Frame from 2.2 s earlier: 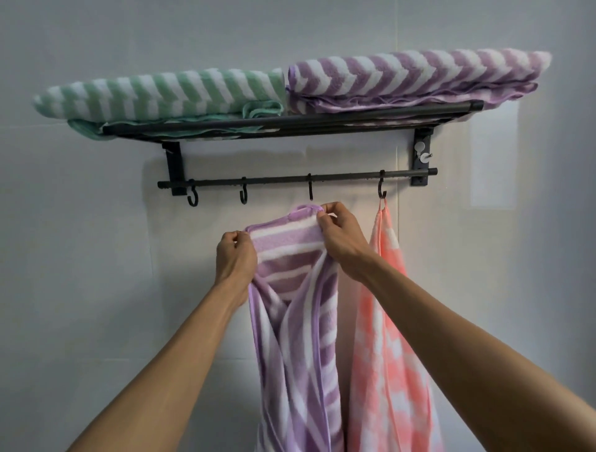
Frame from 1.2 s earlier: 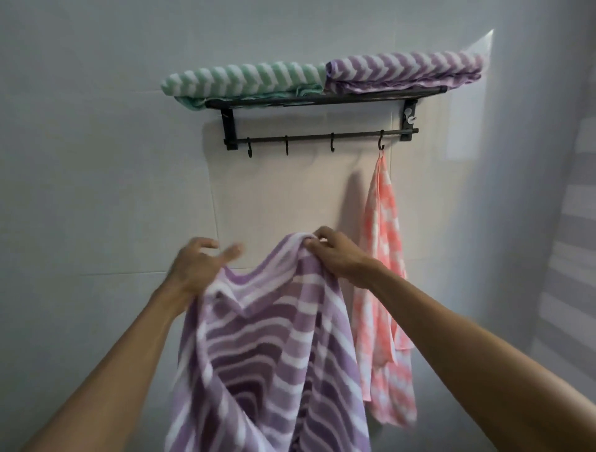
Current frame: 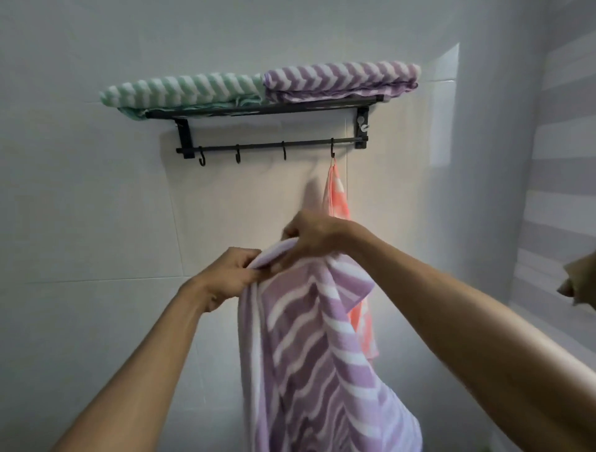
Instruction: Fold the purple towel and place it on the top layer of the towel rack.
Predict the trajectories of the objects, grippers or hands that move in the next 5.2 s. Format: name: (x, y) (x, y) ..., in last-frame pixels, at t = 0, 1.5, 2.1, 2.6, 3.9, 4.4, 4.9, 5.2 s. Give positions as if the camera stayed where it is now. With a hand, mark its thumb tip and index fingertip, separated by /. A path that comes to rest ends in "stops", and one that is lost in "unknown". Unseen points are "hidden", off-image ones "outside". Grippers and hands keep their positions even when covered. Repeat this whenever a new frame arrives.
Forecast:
purple and white striped towel: (312, 354) (257, 359) (278, 363) (268, 346) (296, 342) (240, 337) (229, 332) (223, 342)
left hand: (271, 272)/(274, 273) (217, 255)/(220, 253) (239, 265)/(237, 272) (191, 253)/(171, 264) (255, 238)/(264, 232) (175, 226)/(183, 223) (140, 233)/(146, 229) (127, 233)/(129, 222)
right hand: (278, 266)/(290, 257) (253, 280)/(267, 280) (257, 272)/(272, 274) (319, 245)/(321, 249) (254, 228)/(270, 231) (318, 301)/(313, 304) (313, 223)/(325, 247) (314, 274)/(324, 279)

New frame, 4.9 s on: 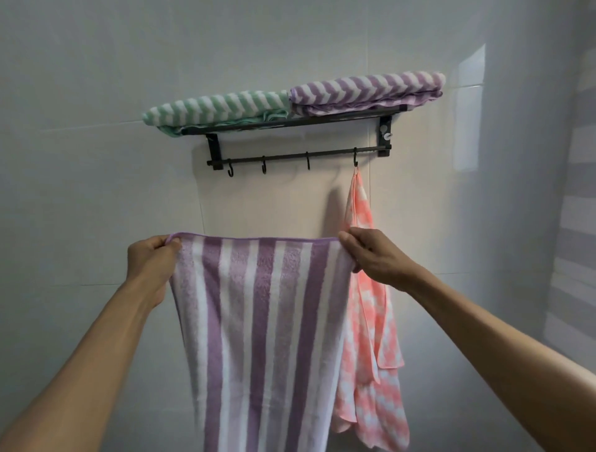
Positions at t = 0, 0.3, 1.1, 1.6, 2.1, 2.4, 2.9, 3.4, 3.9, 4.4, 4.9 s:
purple and white striped towel: (261, 336) (255, 345) (266, 341) (292, 348) (322, 338) (331, 361) (330, 371) (325, 364) (329, 376) (334, 402) (316, 385)
left hand: (179, 242)/(184, 238) (168, 242)/(169, 231) (173, 252)/(174, 251) (203, 242)/(193, 244) (226, 231)/(216, 231) (272, 349)/(269, 358) (270, 311)/(259, 312) (249, 277)/(254, 286) (258, 302)/(255, 302) (254, 331)/(252, 342) (234, 286)/(240, 296)
right hand: (340, 233)/(351, 256) (341, 282)/(351, 287) (345, 247)/(352, 242) (370, 216)/(375, 226) (390, 188)/(393, 201) (390, 351)/(398, 351) (403, 251)/(397, 269) (397, 255)/(379, 273) (394, 261)/(396, 270) (389, 310)/(392, 319) (383, 288)/(376, 295)

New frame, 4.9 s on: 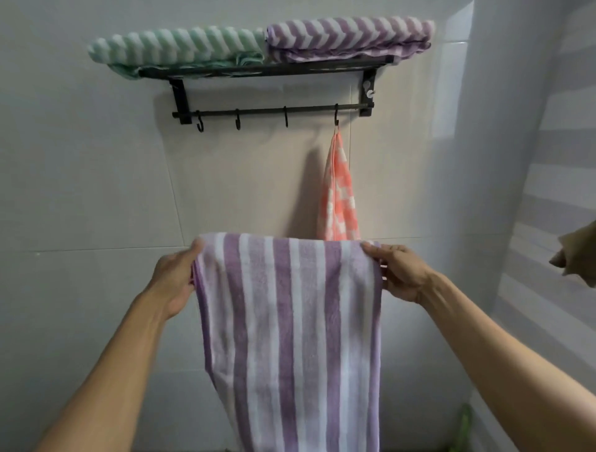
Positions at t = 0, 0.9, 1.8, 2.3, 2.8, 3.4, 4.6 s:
purple and white striped towel: (293, 340) (318, 333) (301, 339) (288, 362) (285, 347) (288, 366) (283, 368)
left hand: (208, 247)/(215, 257) (234, 249)/(231, 256) (220, 265)/(222, 270) (208, 252)/(184, 254) (202, 253)/(186, 249) (210, 289)/(200, 280) (215, 300)/(218, 306)
right hand: (361, 247)/(354, 254) (380, 216)/(371, 232) (367, 240)/(360, 246) (366, 248)/(367, 253) (361, 238)/(360, 237) (363, 263)/(364, 259) (355, 297)/(353, 311)

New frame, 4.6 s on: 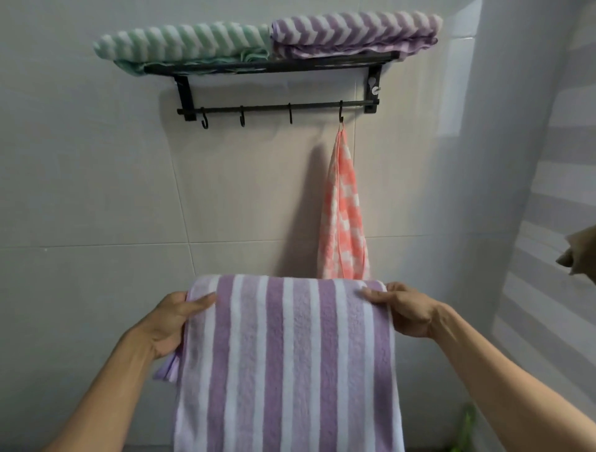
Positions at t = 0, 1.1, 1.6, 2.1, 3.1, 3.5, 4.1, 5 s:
purple and white striped towel: (287, 363) (277, 344) (274, 354) (266, 331) (253, 241) (261, 270) (238, 297) (227, 329)
left hand: (219, 296)/(222, 301) (206, 271)/(190, 261) (208, 311)/(199, 305) (189, 278)/(190, 293) (150, 200)/(149, 192) (154, 245)/(161, 252) (144, 276)/(152, 285) (146, 308)/(154, 305)
right hand: (359, 294)/(356, 307) (348, 261)/(348, 253) (355, 290)/(353, 287) (340, 276)/(337, 291) (353, 202)/(359, 199) (355, 235)/(353, 244) (325, 277)/(325, 278) (317, 291)/(319, 290)

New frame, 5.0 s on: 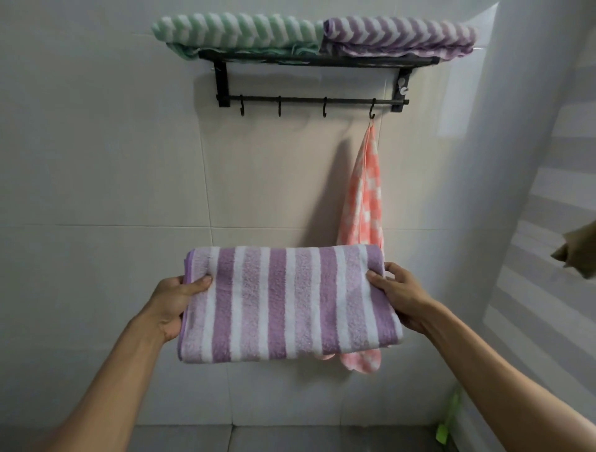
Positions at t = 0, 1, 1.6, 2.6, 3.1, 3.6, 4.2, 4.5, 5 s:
purple and white striped towel: (287, 303) (362, 234) (266, 91) outside outside outside outside (243, 1) (238, 6)
left hand: (213, 281)/(216, 280) (237, 141)/(245, 192) outside/(133, 46) outside unknown
right hand: (367, 271)/(367, 271) (530, 190)/(519, 227) (389, 16)/(399, 30) outside unknown

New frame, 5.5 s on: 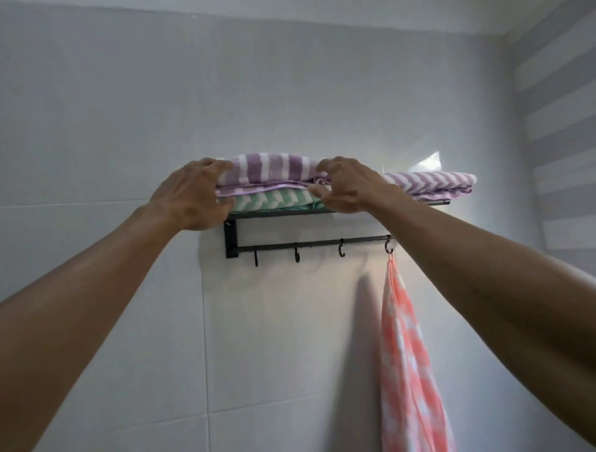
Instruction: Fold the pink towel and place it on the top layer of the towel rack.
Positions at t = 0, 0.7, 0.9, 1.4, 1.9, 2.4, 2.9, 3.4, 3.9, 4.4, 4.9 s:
pink and white checked towel: (410, 368) (410, 368) (410, 368) (410, 368) (421, 322) (426, 343) outside outside outside outside outside
left hand: (233, 199)/(229, 164) (343, 275)/(333, 262) (377, 298)/(367, 290) (400, 289)/(389, 298) (382, 272)/(383, 283) (364, 270)/(371, 285) (308, 314)/(311, 338) (386, 415)/(416, 434) (401, 410)/outside (578, 420)/(501, 363) (551, 383)/(568, 388)
right hand: (310, 186)/(318, 173) (412, 267)/(414, 266) (428, 285)/(427, 286) (400, 276)/(397, 275) (397, 259)/(398, 260) (409, 271)/(406, 276) (432, 365)/(440, 384) outside (575, 420)/(576, 434) outside outside

